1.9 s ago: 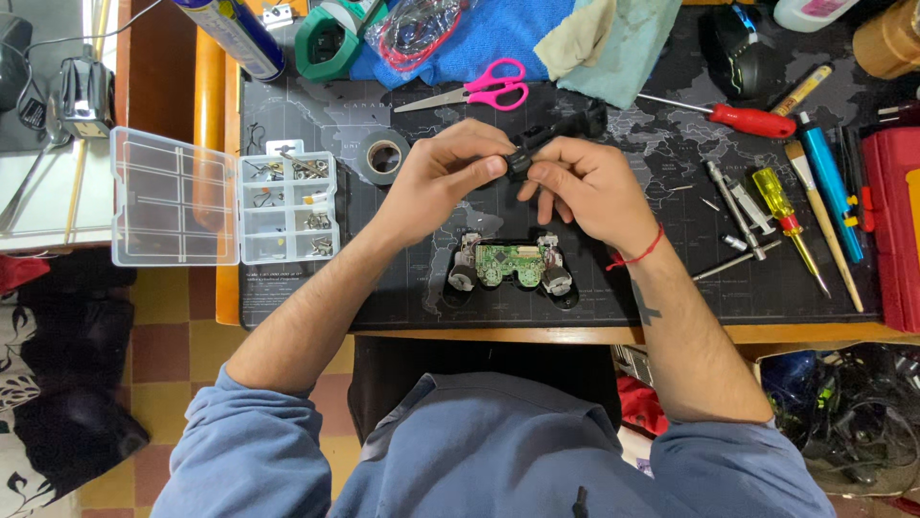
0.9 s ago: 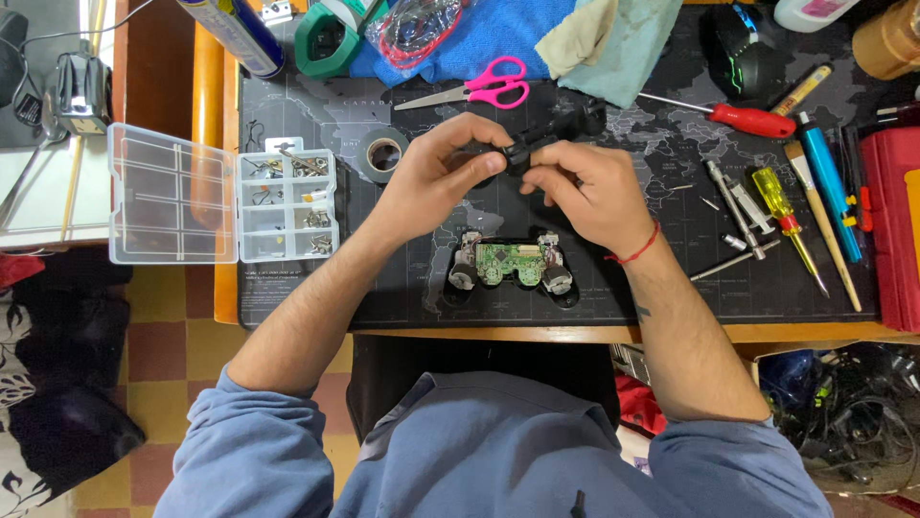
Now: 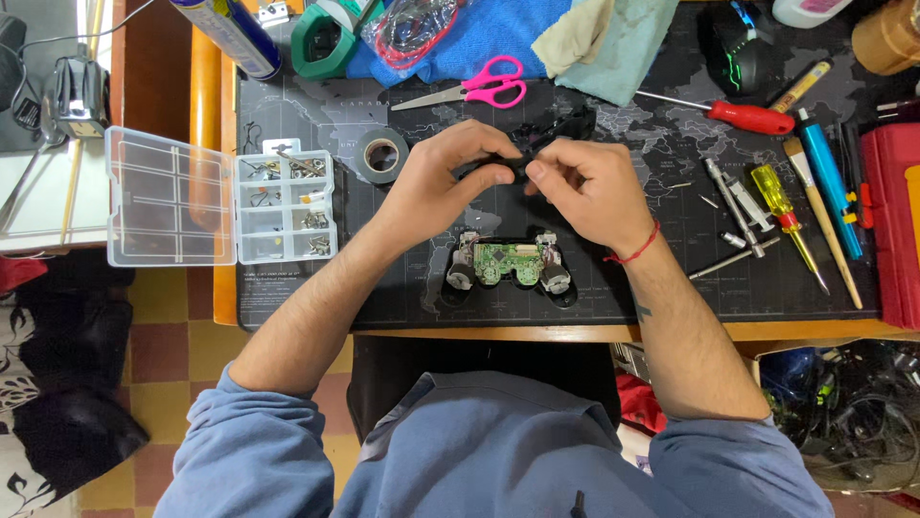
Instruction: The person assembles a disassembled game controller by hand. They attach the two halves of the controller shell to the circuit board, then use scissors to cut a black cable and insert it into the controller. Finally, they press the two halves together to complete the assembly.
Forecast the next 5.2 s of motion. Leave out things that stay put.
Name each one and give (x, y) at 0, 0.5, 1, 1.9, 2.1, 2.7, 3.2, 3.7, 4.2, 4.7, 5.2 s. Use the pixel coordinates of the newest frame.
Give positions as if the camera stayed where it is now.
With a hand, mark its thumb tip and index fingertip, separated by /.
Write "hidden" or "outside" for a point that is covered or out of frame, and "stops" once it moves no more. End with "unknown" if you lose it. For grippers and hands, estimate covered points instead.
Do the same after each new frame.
black controller shell half: (551, 135) (550, 133) (546, 142) (521, 163) (514, 159) (500, 155) (486, 164) stops
roll of black electrical tape: (379, 155) (379, 155) (379, 155) (379, 155) (381, 157) (383, 160) (460, 171) (464, 171) (459, 185) (400, 184) (403, 189)
left hand: (509, 167)/(516, 151) (499, 160)/(509, 150) (515, 182)/(506, 146) (480, 207)/(479, 175) (440, 137)/(436, 124) (373, 149)/(397, 122) (454, 158)/(455, 139) (472, 159)/(468, 158) (453, 146)/(462, 153) (423, 122)/(416, 129) (432, 139)/(421, 145)
right hand: (531, 163)/(531, 183) (525, 168)/(526, 174) (528, 165)/(530, 173) (539, 173)/(544, 167) (524, 185)/(539, 170) (513, 172)/(531, 172) (494, 157)/(474, 126) (501, 147)/(488, 130) (486, 161)/(491, 163) (492, 114)/(474, 100) (506, 91)/(489, 74)

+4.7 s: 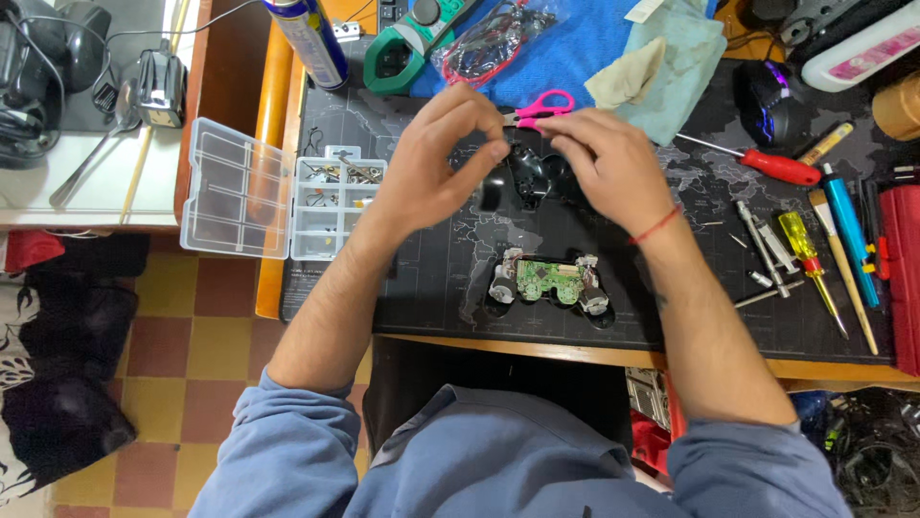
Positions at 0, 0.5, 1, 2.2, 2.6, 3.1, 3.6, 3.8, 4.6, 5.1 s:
roll of black electrical tape: (492, 191) (480, 198) (483, 191) (482, 191) (480, 194) (484, 185) (484, 183) (493, 181) (484, 172) (464, 183)
pink-handled scissors: (515, 117) (516, 120) (560, 118) (559, 186) (560, 184) (588, 128) (540, 127) (550, 127) stops
left hand: (506, 139)/(496, 145) (500, 157)/(489, 161) (496, 164)/(488, 159) (500, 158)/(496, 158) (500, 196)/(500, 70) (490, 166)/(505, 81) (495, 159)/(511, 108) (496, 156)/(512, 111) (474, 140)/(497, 110) (416, 74)/(395, 32)
right hand: (551, 140)/(535, 126) (554, 121)/(540, 104) (587, 142)/(585, 110) (595, 209)/(582, 182) (594, 203)/(582, 179) (612, 147)/(607, 128) (569, 133)/(562, 121) (512, 173)/(510, 151) (506, 147)/(511, 142) (462, 167)/(463, 153)

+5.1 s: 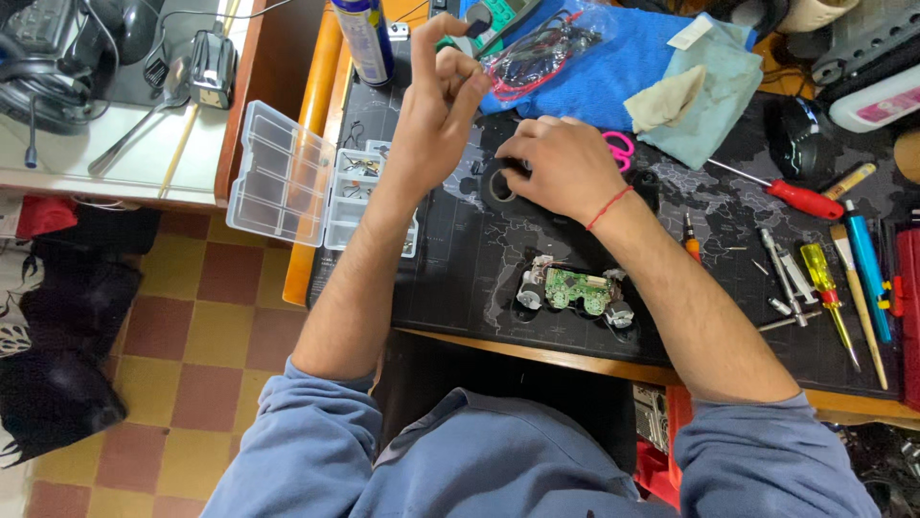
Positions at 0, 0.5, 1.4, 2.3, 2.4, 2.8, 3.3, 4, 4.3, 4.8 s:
black controller shell half: (593, 196) (593, 196) (593, 196) (654, 194) (667, 196) (666, 207) (664, 208) (643, 206) (654, 203) (657, 194)
roll of black electrical tape: (502, 187) (493, 164) stops
small piece of black tape: (476, 26) (480, 61) hidden hidden (661, 140) (682, 132) (678, 116) (684, 122) (653, 145) (637, 163)
left hand: (481, 76)/(468, 33) (485, 74)/(492, 57) (564, 130)/(576, 167) (609, 189)/(626, 161) (621, 192)/(637, 165) (634, 195)/(638, 170) (653, 204)/(655, 191) (628, 231)/(626, 204) (623, 215)/(619, 207) (634, 203)/(630, 200)
right hand: (501, 171)/(503, 158) (516, 121)/(512, 112) (605, 168)/(607, 171) (643, 194)/(659, 145) (644, 200)/(666, 145) (651, 201)/(687, 140) (657, 202)/(668, 136) (670, 196)/(686, 136) (659, 215)/(660, 155) (661, 198)/(650, 171)

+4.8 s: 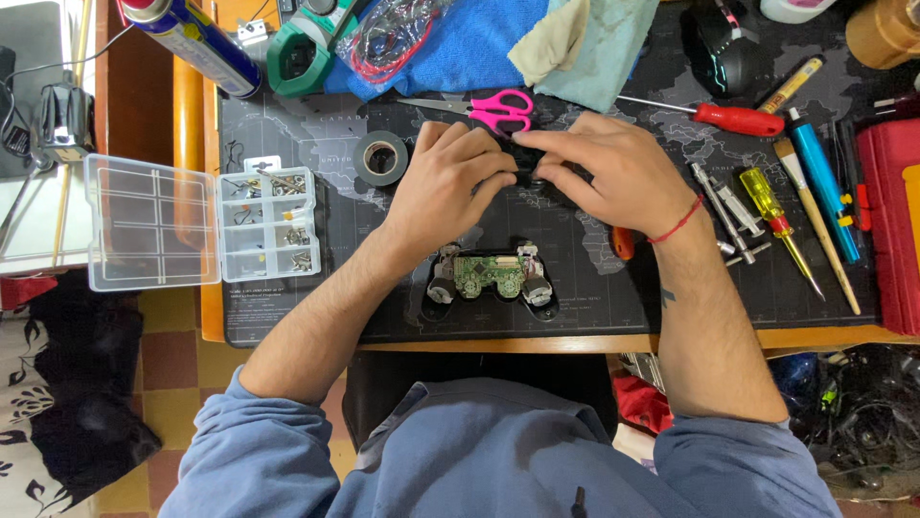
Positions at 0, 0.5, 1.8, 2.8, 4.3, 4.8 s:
black controller shell half: (517, 168) (517, 162) (508, 178) (500, 169) (477, 177) (471, 182)
small piece of black tape: (507, 131) (515, 116) (500, 122) (512, 105) (525, 102) (525, 99)
left hand: (515, 176)/(512, 174) (508, 158)/(502, 156) (507, 208)/(493, 179) (504, 195)/(493, 168) (490, 156)/(503, 146) (492, 154)/(497, 130)
right hand: (544, 165)/(524, 137) (535, 177)/(520, 120) (516, 192)/(509, 123) (505, 186)/(515, 112) (509, 169)/(540, 111) (505, 167)/(535, 107)

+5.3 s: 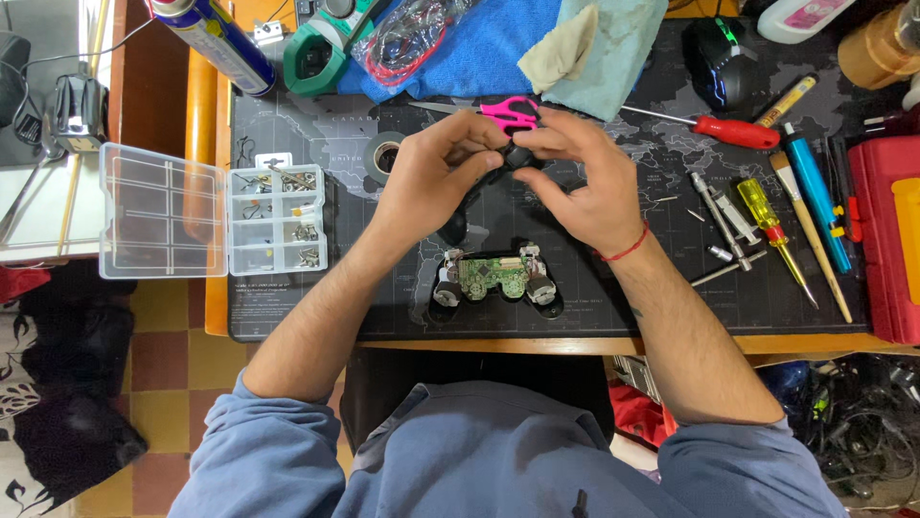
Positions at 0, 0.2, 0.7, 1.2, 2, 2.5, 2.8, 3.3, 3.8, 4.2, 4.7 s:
black controller shell half: (480, 183) (479, 184) (476, 187) (481, 180) (489, 173) (484, 177) (484, 171) stops
small piece of black tape: (535, 105) (531, 115) (538, 98) (537, 86) (545, 81) (544, 89) (546, 92) (552, 85) stops
left hand: (498, 156)/(504, 138) (498, 158)/(504, 137) (499, 156)/(510, 130) (502, 154)/(510, 135) (504, 152)/(510, 139) (516, 161)/(506, 132) (511, 162)/(499, 139) (499, 158)/(512, 135) (511, 162)/(512, 148) (507, 159)/(509, 150) (502, 157)/(513, 141)
right hand: (518, 167)/(542, 112) (517, 164)/(535, 119) (516, 163)/(543, 102) (512, 170)/(546, 99) (511, 165)/(551, 91) (509, 165)/(552, 96) stops

